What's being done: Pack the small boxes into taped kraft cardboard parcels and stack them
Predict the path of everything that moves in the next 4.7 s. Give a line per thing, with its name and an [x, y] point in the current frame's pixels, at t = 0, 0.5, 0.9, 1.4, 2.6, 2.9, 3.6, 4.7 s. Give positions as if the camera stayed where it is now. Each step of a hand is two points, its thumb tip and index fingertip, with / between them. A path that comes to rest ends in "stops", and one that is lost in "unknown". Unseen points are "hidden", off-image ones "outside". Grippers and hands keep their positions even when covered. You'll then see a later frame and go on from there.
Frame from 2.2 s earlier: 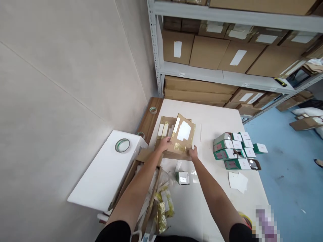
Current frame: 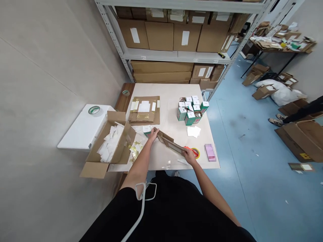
small kraft cardboard box with white labels: [171, 143] [167, 142] [166, 144] [167, 145] [165, 144] [162, 145] [166, 144] [175, 147]
orange and blue tape dispenser: [193, 153] [193, 153] [193, 153] [193, 153] [191, 151] [194, 154] [195, 134] [186, 142]
right hand: [183, 151]/[182, 152] [175, 148]/[177, 141] [175, 151]/[176, 142] [175, 148]/[177, 142] [189, 156]/[190, 153] [192, 158]/[193, 155] [194, 139]/[194, 138] [185, 146]/[186, 144]

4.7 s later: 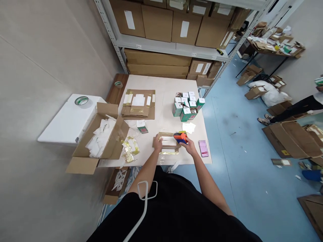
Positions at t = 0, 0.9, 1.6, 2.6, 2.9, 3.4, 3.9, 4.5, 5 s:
orange and blue tape dispenser: [181, 138] [173, 142] [172, 140] [166, 138] [167, 138] [169, 139] [186, 139] [192, 141] [188, 144]
left hand: [162, 138]/[158, 134] [164, 146]/[167, 136] [156, 132]/[157, 134] [157, 140]/[157, 140] [158, 141]/[156, 133] [160, 145]/[159, 136] stops
right hand: [180, 142]/[180, 140] [173, 146]/[173, 142] [173, 142]/[172, 138] [167, 137]/[168, 137] [167, 137]/[168, 137] [169, 138]/[174, 138] [184, 138]/[189, 138] [190, 140]/[195, 139] [186, 143]/[187, 143]

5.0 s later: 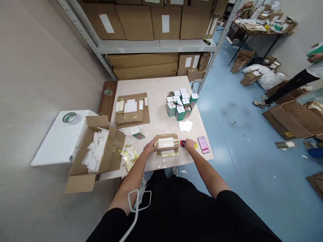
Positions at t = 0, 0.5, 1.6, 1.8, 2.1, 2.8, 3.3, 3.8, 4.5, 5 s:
small kraft cardboard box with white labels: [167, 145] [167, 145] [164, 137] [164, 144] [165, 147] [164, 143] [164, 146] [169, 145] [139, 155] [123, 170]
orange and blue tape dispenser: [187, 144] [192, 149] [192, 149] [192, 149] [192, 149] [192, 149] [192, 149] [192, 149] [192, 149] hidden

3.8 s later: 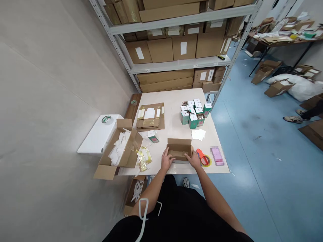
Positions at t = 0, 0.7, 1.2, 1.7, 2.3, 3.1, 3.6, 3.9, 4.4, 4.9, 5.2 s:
small kraft cardboard box with white labels: [180, 150] [151, 155] [135, 168] [135, 169] [134, 173] [129, 177] [129, 177] [126, 182] [125, 182] [129, 179] [131, 177]
white foam padding piece: hidden hidden hidden hidden hidden [120, 160] [110, 161] [106, 175] [130, 182] [133, 180] [134, 178]
left hand: [174, 158]/[172, 159] [153, 167]/[151, 169] [137, 178]/[135, 181] [137, 180]/[135, 182] [139, 184]/[138, 186] [136, 187]/[135, 189] [135, 187]/[134, 190] [134, 190]/[133, 193] [134, 191]/[133, 194] [137, 189]/[136, 192] [138, 187]/[136, 190]
right hand: [185, 154]/[190, 150] [161, 151]/[164, 142] [127, 150]/[123, 150] unknown

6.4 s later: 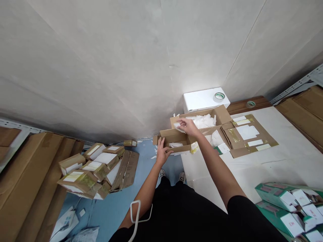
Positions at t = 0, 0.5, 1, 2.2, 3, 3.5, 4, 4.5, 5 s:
small kraft cardboard box with white labels: [175, 141] [175, 137] [178, 141] [181, 140] [180, 138] [197, 149] [211, 165] [214, 178] [209, 177]
white foam padding piece: [176, 145] [176, 140] [180, 145] [177, 142] [178, 142] [197, 151] [209, 161] [215, 176] [214, 173]
white foam padding scrap: [179, 126] [173, 139] [176, 143] [175, 142] hidden hidden hidden hidden hidden
white foam padding scrap: hidden hidden hidden [188, 123] [182, 135] hidden hidden hidden hidden
left hand: [172, 151]/[170, 151] [172, 145]/[169, 145] [173, 151]/[170, 150] [173, 149]/[172, 147] [175, 148]/[173, 147] [188, 155]/[187, 153] [200, 164]/[200, 164] [202, 174]/[208, 172] [212, 149]/[218, 145]
right hand: [178, 128]/[176, 122] [186, 134]/[184, 126] [193, 129]/[193, 123] [188, 121]/[187, 122] [181, 136]/[179, 127] [204, 141]/[205, 131] [222, 170]/[228, 165] [219, 182]/[228, 177] [223, 151]/[228, 150]

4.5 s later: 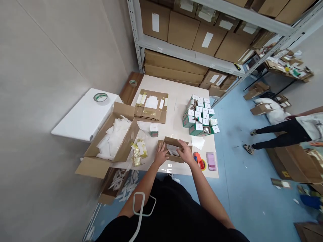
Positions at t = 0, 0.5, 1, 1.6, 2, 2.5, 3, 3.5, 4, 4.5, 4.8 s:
small kraft cardboard box with white labels: [174, 150] [172, 153] [172, 153] [172, 153] [172, 153] [173, 152] [176, 150] [180, 151] [159, 154] [132, 166] [132, 168]
small green and white product box: [154, 130] [154, 132] [148, 132] [149, 129] [169, 140] [173, 150] [177, 150] [183, 153] [161, 158] [132, 170] [129, 172]
left hand: [169, 157]/[170, 151] [154, 139]/[153, 132] [150, 133]/[145, 127] [140, 130]/[137, 124] [157, 138]/[158, 132] [164, 145]/[166, 139] [169, 159]/[169, 150] [174, 160]/[174, 159] [157, 168]/[157, 168] [130, 185]/[131, 185] [128, 188]/[128, 186]
right hand: [178, 149]/[176, 141] [159, 132]/[160, 127] [153, 131]/[152, 129] [156, 133]/[161, 128] [176, 143]/[183, 139] [191, 148]/[196, 144] [191, 150]/[191, 143] [196, 153]/[194, 146] [168, 152]/[164, 144] [121, 148]/[115, 143] [113, 152]/[105, 152]

